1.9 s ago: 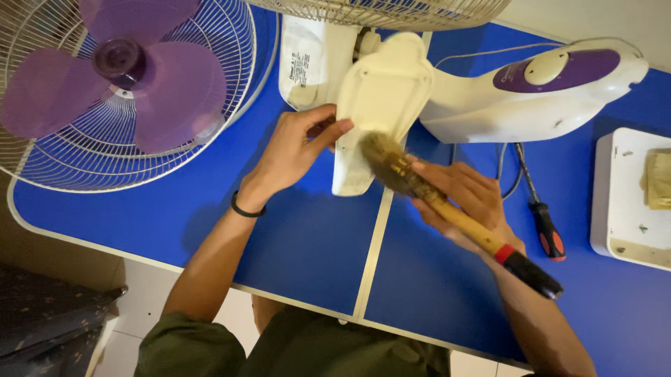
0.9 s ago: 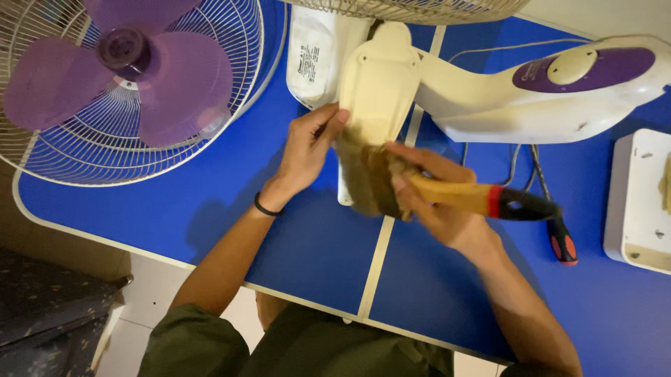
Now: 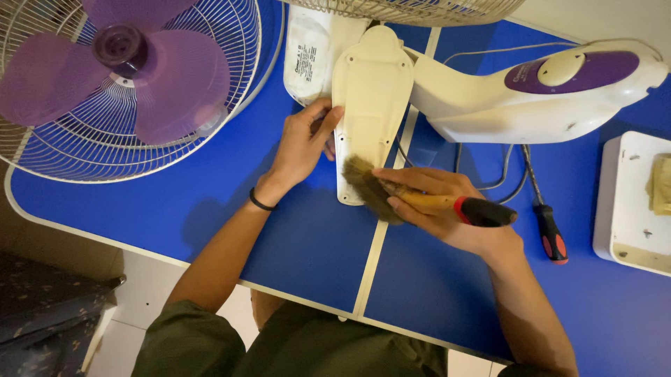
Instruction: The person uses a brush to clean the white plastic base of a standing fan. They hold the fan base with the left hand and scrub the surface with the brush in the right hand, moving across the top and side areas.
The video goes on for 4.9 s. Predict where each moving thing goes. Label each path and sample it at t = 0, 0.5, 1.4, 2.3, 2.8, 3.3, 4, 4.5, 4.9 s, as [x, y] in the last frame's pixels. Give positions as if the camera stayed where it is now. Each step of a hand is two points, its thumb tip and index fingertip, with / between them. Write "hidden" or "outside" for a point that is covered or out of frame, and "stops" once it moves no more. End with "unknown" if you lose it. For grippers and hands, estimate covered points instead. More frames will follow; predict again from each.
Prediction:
paintbrush with wooden red-and-black handle: [421, 201] [441, 194] [473, 170] [468, 177] [448, 190] [444, 199] [428, 208] [404, 210] [391, 215]
left hand: [340, 112]/[345, 110] [355, 132]/[339, 119] [364, 155]/[376, 112] stops
right hand: [393, 205]/[377, 172] [403, 187]/[398, 154] [437, 147]/[445, 112] [429, 165]/[431, 131] [419, 193]/[409, 163] [404, 195]/[392, 161] [397, 208]/[384, 176] [379, 212]/[367, 179] [369, 221]/[353, 194]

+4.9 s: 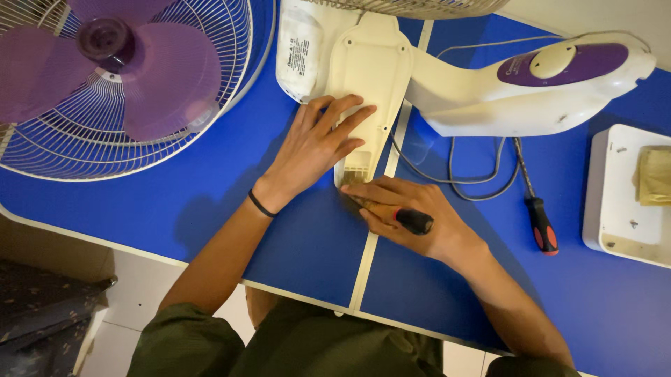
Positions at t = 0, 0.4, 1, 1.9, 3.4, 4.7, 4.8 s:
paintbrush with wooden red-and-black handle: [386, 210] [384, 210] [381, 211] [415, 180] [416, 185] [414, 193] [413, 189]
left hand: [358, 144]/[371, 106] [359, 143]/[371, 106] [357, 142]/[370, 105] [342, 138]/[367, 112] [340, 136]/[367, 109] [353, 143]/[368, 108] [354, 145]/[369, 110]
right hand: [364, 216]/[347, 190] [362, 216]/[345, 187] [364, 218]/[345, 188] [373, 187]/[374, 153] [389, 194]/[382, 163] [390, 205]/[378, 166] [387, 199]/[378, 165]

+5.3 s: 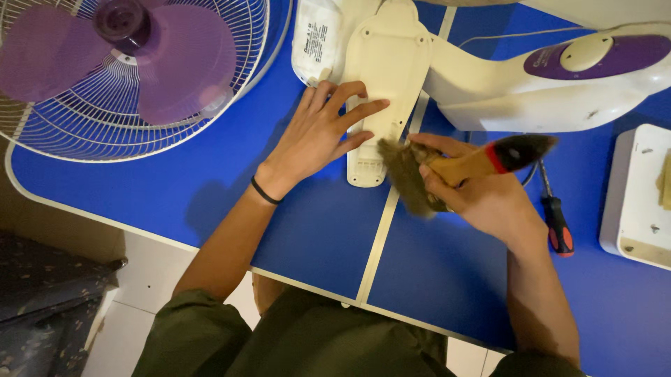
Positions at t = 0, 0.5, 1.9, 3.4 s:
paintbrush with wooden red-and-black handle: [453, 170] [468, 157] [443, 170] [426, 179]
right hand: [422, 172]/[417, 140] [432, 159]/[429, 127] [415, 172]/[408, 141] [398, 185]/[388, 154]

